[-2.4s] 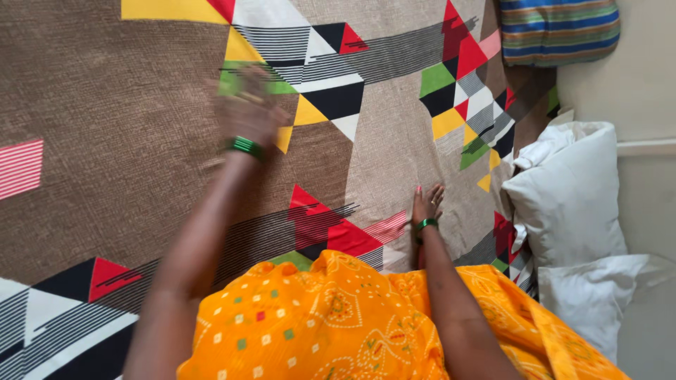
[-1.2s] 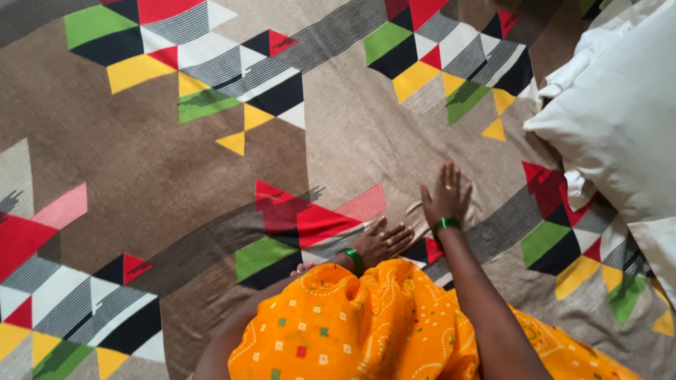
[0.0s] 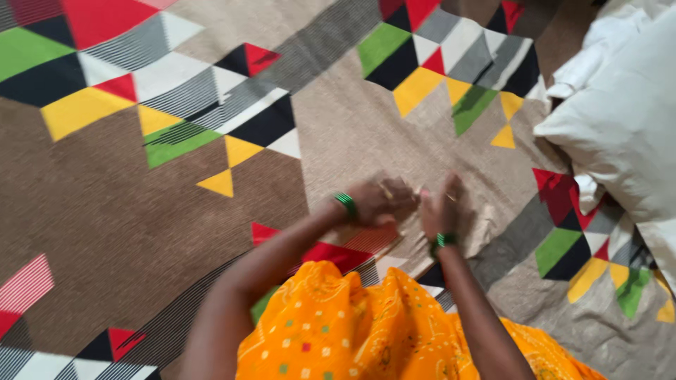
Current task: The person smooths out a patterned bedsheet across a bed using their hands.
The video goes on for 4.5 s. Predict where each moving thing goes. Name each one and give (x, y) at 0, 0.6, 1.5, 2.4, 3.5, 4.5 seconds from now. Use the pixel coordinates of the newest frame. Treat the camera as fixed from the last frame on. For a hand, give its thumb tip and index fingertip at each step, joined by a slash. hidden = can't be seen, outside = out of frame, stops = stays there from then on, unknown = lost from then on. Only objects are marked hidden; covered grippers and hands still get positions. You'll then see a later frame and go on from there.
geometric patterned bedsheet: (296, 169) (324, 177) (311, 175) (329, 185) (337, 154) (364, 196)
left hand: (383, 184)/(390, 156) (316, 55)/(299, 20) (415, 256)/(441, 229) (405, 223)/(419, 188) (448, 160)/(465, 137) (341, 198)/(333, 163)
right hand: (424, 193)/(452, 173) (381, 136)/(407, 111) (465, 219)/(496, 202) (443, 191)/(471, 172) (461, 176)/(486, 158) (475, 224)/(503, 206)

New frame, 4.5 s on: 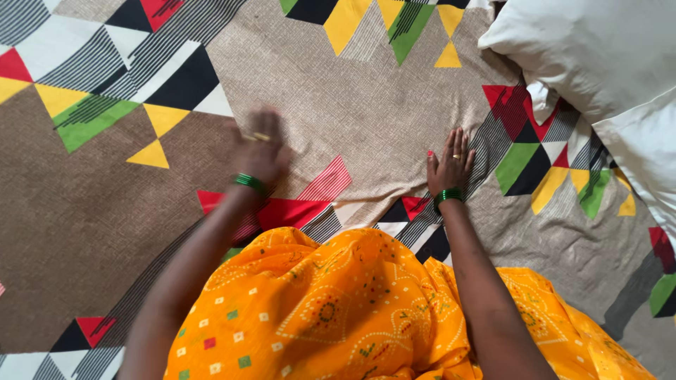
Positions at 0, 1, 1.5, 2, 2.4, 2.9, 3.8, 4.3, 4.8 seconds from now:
geometric patterned bedsheet: (312, 142) (285, 148) (314, 144) (347, 139) (275, 153) (251, 174) (254, 175) (221, 156) (273, 146)
left hand: (286, 148)/(271, 111) (354, 166)/(354, 127) (372, 218)/(369, 209) (313, 131)/(304, 96) (343, 176)/(345, 147) (214, 130)/(200, 107) (241, 131)/(239, 101) (292, 130)/(291, 90) unknown
right hand: (431, 153)/(456, 129) (417, 245)/(421, 240) (416, 201)/(418, 185) (447, 156)/(476, 132) (506, 170)/(538, 166) (421, 142)/(445, 114) (414, 148)/(435, 121) stops

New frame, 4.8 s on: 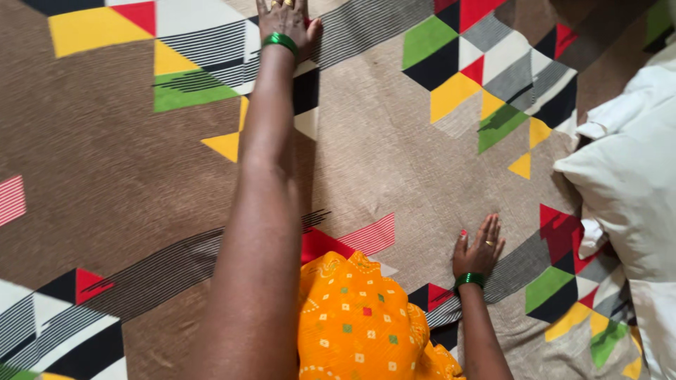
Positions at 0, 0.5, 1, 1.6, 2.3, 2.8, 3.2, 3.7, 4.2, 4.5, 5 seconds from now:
geometric patterned bedsheet: (327, 174) (318, 155) (367, 175) (349, 167) (427, 191) (431, 208) (430, 200) (377, 192) (373, 204) (366, 199) (303, 202)
right hand: (464, 232)/(492, 215) (466, 232)/(494, 215) (466, 232)/(496, 215) (481, 223)/(502, 203) (521, 226)/(561, 224) (539, 293)/(572, 300) (404, 239)/(433, 213) (490, 272)/(527, 271) (482, 199)/(520, 189) (433, 199)/(465, 174) (441, 175)/(462, 151)

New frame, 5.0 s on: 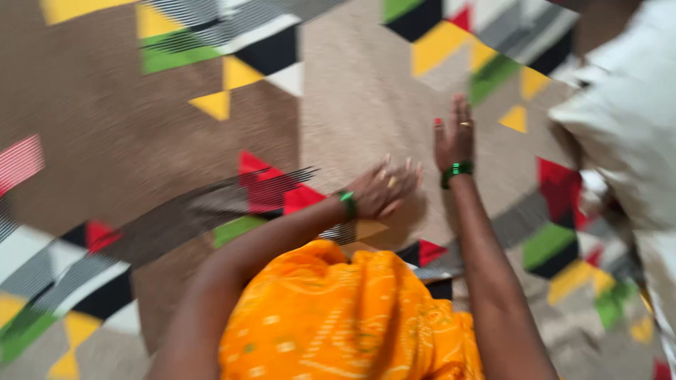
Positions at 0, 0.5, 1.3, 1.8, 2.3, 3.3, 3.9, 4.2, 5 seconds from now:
geometric patterned bedsheet: (296, 153) (295, 197) (272, 206) (306, 197) (260, 246) (201, 307) (182, 348) (171, 343) (164, 350)
left hand: (396, 209)/(414, 181) (260, 187)/(218, 173) (352, 203)/(334, 174) (277, 205)/(235, 198) (350, 241)/(327, 215) (248, 247)/(218, 229) outside outside outside
right hand: (433, 122)/(454, 96) (361, 162)/(367, 122) (385, 184)/(389, 148) (372, 183)/(384, 143) (349, 218)/(340, 191) (273, 266)/(256, 239) (269, 278)/(254, 247) (265, 255)/(251, 234) (249, 275)/(232, 244)

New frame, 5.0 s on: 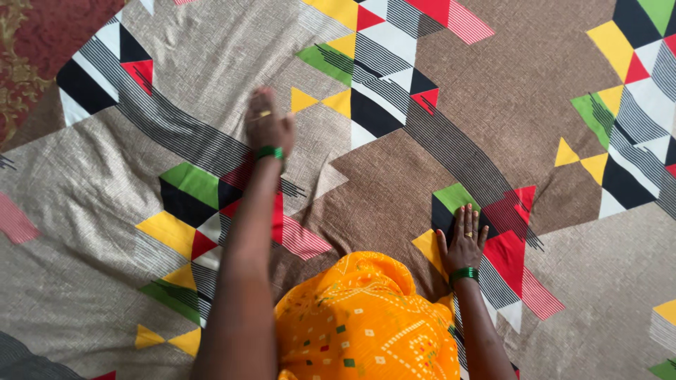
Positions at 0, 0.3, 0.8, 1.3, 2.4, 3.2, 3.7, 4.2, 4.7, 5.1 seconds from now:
geometric patterned bedsheet: (349, 179) (342, 177) (353, 177) (326, 168) (313, 161) (304, 181) (320, 173) (337, 170) (333, 158) (317, 157)
left hand: (288, 113)/(265, 85) (266, 123)/(236, 104) (390, 110)/(387, 76) (208, 104)/(173, 85) (268, 17)/(249, 6) (264, 134)/(245, 129) (299, 144)/(291, 111) (348, 114)/(338, 79) (330, 35)/(317, 1) (193, 53)/(164, 39)
right hand: (439, 230)/(464, 207) (439, 221)/(462, 200) (394, 207)/(417, 180) (394, 205)/(417, 179) (361, 192)/(370, 162) (364, 220)/(375, 189) (373, 235)/(384, 203) stops

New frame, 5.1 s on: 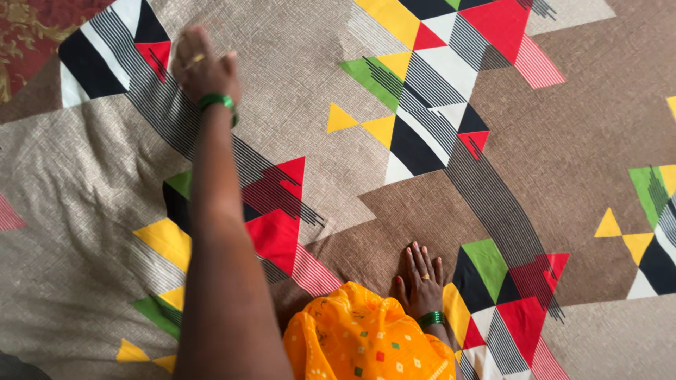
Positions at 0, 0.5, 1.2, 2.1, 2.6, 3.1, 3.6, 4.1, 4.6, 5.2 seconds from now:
geometric patterned bedsheet: (349, 190) (368, 173) (384, 220) (315, 223) (333, 222) (306, 203) (320, 189) (344, 162) (310, 180) (335, 175)
left hand: (228, 50)/(196, 26) (371, 198)/(357, 160) (320, 179)/(318, 146) (254, 171)/(243, 138) (383, 163)/(391, 128) (226, 52)/(210, 45) (141, 116)/(97, 114) (353, 245)/(368, 211) (245, 177)/(216, 154) (242, 215)/(229, 181)
right hand: (398, 278)/(410, 249) (399, 282)/(415, 253) (454, 304)/(485, 287) (432, 304)/(461, 279) (393, 235)/(417, 200) (397, 233)/(416, 202) (397, 233)/(416, 203) (445, 288)/(477, 266) (457, 288)/(493, 272) (459, 296)/(496, 282)

